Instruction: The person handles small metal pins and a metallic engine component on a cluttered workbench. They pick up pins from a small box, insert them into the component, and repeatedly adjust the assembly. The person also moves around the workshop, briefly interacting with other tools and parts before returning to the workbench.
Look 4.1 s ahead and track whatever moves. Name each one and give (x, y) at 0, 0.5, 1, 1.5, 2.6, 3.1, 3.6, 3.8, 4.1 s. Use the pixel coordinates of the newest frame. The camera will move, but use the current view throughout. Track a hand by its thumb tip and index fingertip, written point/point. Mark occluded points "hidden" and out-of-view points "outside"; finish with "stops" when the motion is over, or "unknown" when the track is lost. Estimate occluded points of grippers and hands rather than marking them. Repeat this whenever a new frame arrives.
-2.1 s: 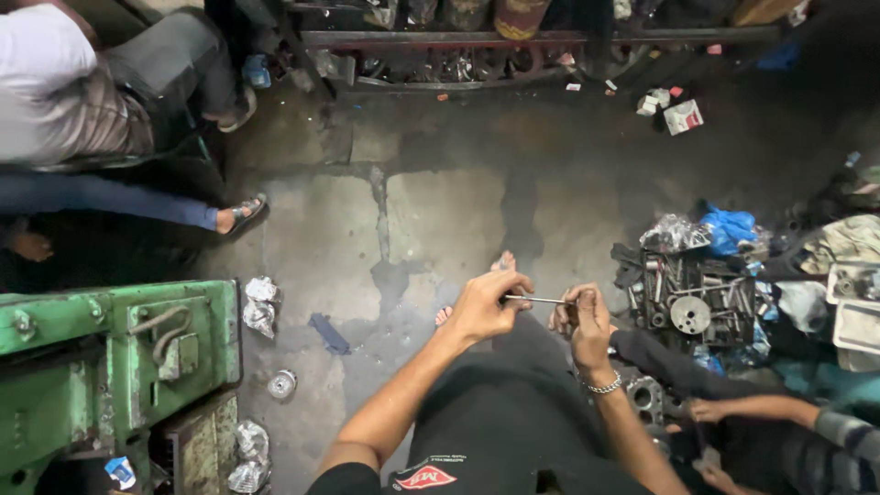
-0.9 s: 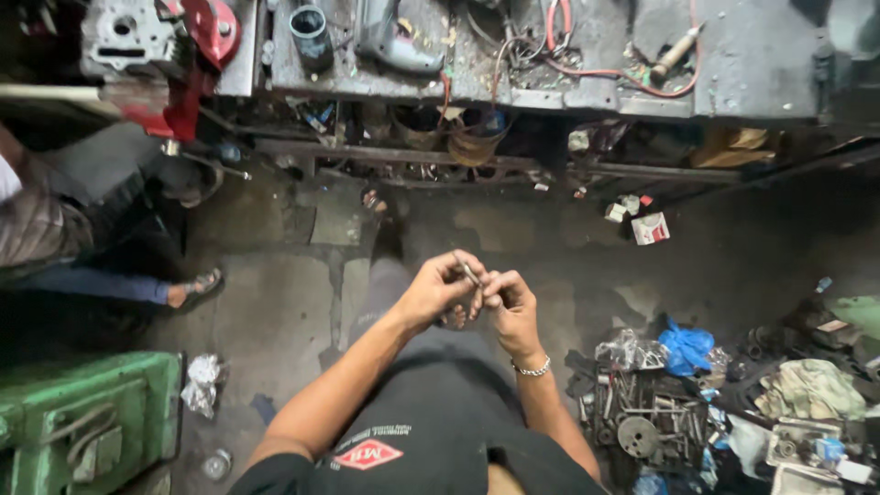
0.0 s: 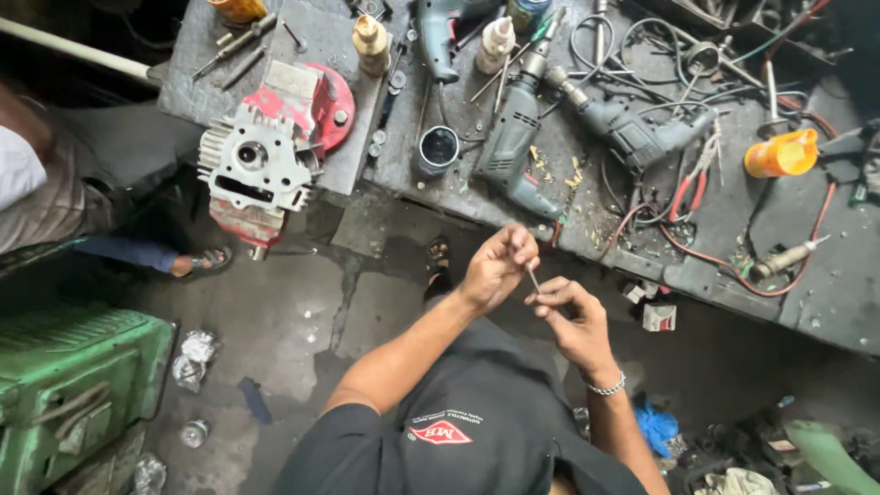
steel engine valve: (533, 279) (586, 231) (719, 231) (654, 174) (643, 195) (643, 207) (576, 238) (532, 232) (438, 250)
small metal valve guide sleeve: (524, 257) (576, 215) (729, 224) hidden (618, 185) (614, 204) (554, 246) (510, 233) (417, 243)
left hand: (538, 273)/(530, 264) (578, 222)/(587, 219) (729, 236)/(738, 196) (740, 295)/(764, 282) (621, 193)/(628, 180) (630, 216)/(631, 190) (588, 245)/(572, 230) (530, 240)/(528, 223) (427, 250)/(430, 233)
right hand: (542, 308)/(550, 308) (591, 254)/(603, 251) (690, 227)/(730, 215) (645, 183)/(650, 173) (674, 191)/(662, 208) (687, 194)/(671, 206) (601, 223)/(592, 229) (560, 235)/(554, 236) (454, 259)/(457, 261)

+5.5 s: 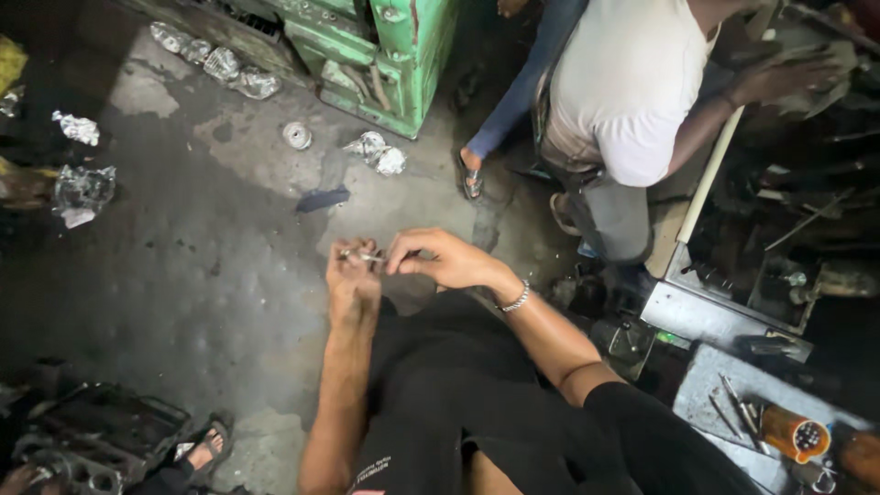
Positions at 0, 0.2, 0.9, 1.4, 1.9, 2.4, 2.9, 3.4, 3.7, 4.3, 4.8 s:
steel engine valve: (373, 257) (325, 240) outside outside outside outside outside outside outside outside outside
small metal valve guide sleeve: (349, 253) (304, 237) outside outside outside outside hidden hidden hidden hidden hidden
left hand: (365, 255)/(356, 251) (312, 239)/(303, 226) outside outside outside outside outside outside outside outside outside
right hand: (401, 272)/(393, 270) (349, 251)/(341, 248) outside outside outside outside outside outside outside outside outside

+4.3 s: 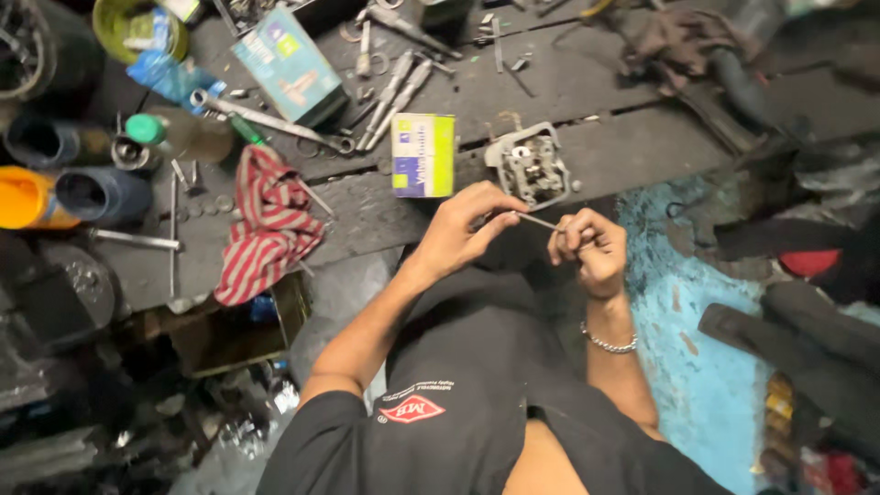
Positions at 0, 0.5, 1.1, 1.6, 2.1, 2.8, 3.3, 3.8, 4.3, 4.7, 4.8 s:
steel engine valve: (542, 223) (479, 201) (537, 197) (507, 211) (496, 327) (631, 450) (624, 440) (618, 433) (654, 443) stops
small metal valve guide sleeve: hidden hidden hidden (481, 229) (471, 338) (630, 478) hidden hidden hidden hidden hidden
left hand: (515, 221)/(521, 208) (453, 211)/(453, 187) (511, 216)/(521, 190) (507, 231)/(471, 220) (506, 311)/(460, 326) (639, 475)/(619, 481) outside outside (679, 457)/(676, 466) (685, 464)/(688, 479) (687, 463)/(689, 477)
right hand: (575, 232)/(574, 245) (506, 200)/(518, 216) (549, 184)/(559, 197) (537, 197)/(538, 200) (533, 320)/(524, 310) (635, 430)/(625, 420) outside (621, 416)/(619, 420) (634, 427)/(625, 412) (632, 426)/(625, 407) (630, 422)/(623, 402)

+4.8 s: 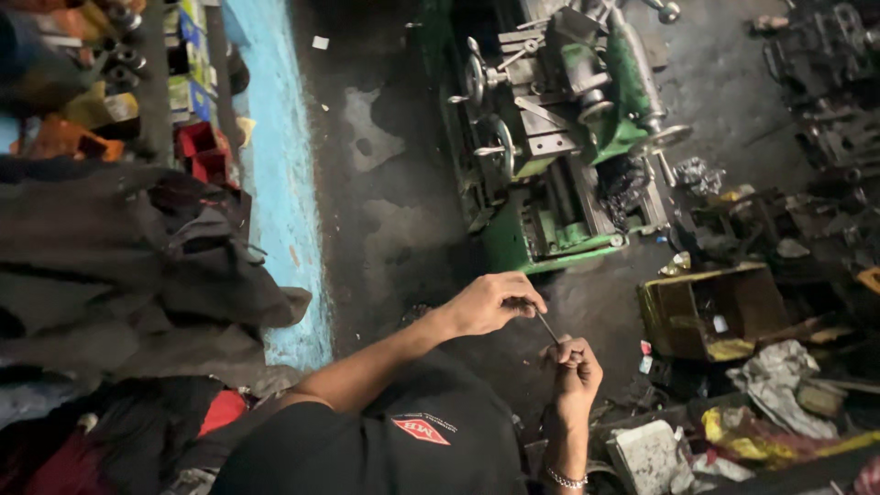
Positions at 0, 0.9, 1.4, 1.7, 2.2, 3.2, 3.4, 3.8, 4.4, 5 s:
steel engine valve: (549, 330) (538, 355) (541, 342) (541, 352) (658, 412) outside outside outside outside outside
small metal valve guide sleeve: hidden (532, 333) (543, 316) (550, 333) hidden hidden hidden outside outside hidden
left hand: (528, 312)/(541, 307) (536, 338)/(555, 306) (553, 326)/(570, 303) (551, 343)/(574, 325) (656, 405)/(693, 397) outside outside outside outside outside
right hand: (571, 350)/(560, 359) (549, 371)/(533, 370) (548, 367)/(531, 364) (544, 366)/(529, 364) (631, 414)/(656, 415) outside outside outside outside outside

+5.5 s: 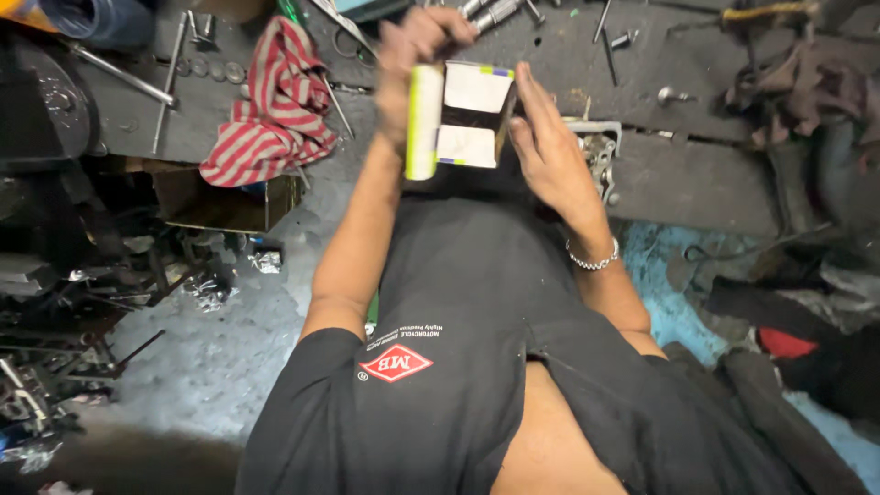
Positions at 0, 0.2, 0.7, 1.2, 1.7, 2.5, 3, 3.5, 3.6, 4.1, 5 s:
green and white valve guide box: (465, 117) (454, 117) (455, 122) (465, 120) (469, 114) (492, 141) (486, 139) (495, 133) (499, 130) (471, 127) (468, 120)
metal pin (valve guide): hidden hidden hidden hidden hidden hidden hidden hidden hidden (504, 132) (524, 136)
left hand: (424, 50)/(442, 58) (389, 75)/(379, 52) (448, 155)/(443, 108) (462, 183)/(434, 81) (465, 161)/(438, 62) (487, 210)/(453, 78) (486, 208)/(449, 80) (493, 197)/(457, 80) (495, 197)/(452, 79) (469, 180)/(438, 75) (465, 171)/(433, 74)
right hand: (510, 123)/(522, 70) (506, 127)/(506, 95) (471, 194)/(470, 165) (486, 181)/(479, 103) (502, 175)/(496, 50) (534, 213)/(536, 84) (528, 212)/(535, 80) (492, 146)/(495, 132) (481, 148)/(483, 138) (505, 144)/(504, 133) (535, 132)/(504, 117)

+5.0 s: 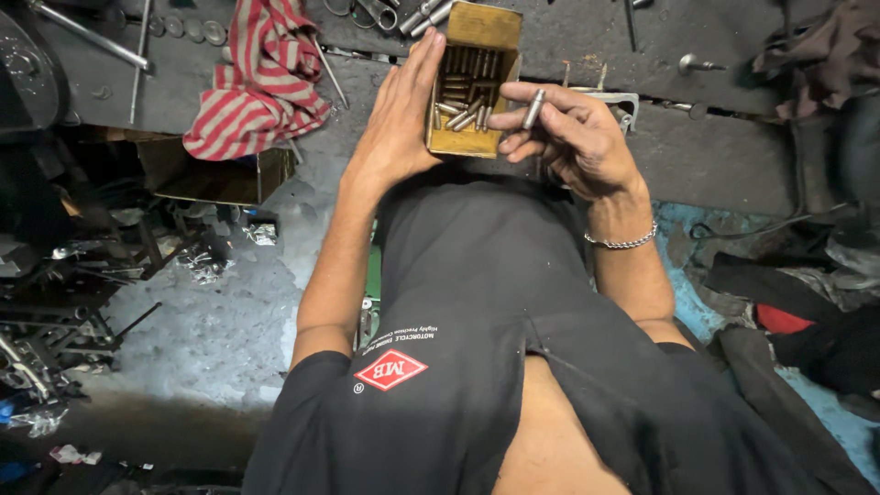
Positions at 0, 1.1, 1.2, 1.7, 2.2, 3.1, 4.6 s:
green and white valve guide box: (472, 91) (472, 81) (476, 82) (474, 81) (454, 101) (459, 96) (459, 96)
metal pin (valve guide): hidden hidden hidden hidden (459, 106) (552, 104) (500, 129)
left hand: (467, 147)/(435, 39) (456, 145)/(439, 32) (458, 146)/(441, 33) (473, 148)/(440, 34) (465, 158)/(417, 39) (420, 87)/(413, 57) (490, 145)/(485, 113)
right hand: (546, 106)/(512, 88) (466, 105)/(469, 101) (472, 111)/(474, 106) (472, 91)/(476, 89) (472, 132)/(470, 89) (517, 87)/(503, 62) (519, 140)/(525, 121)

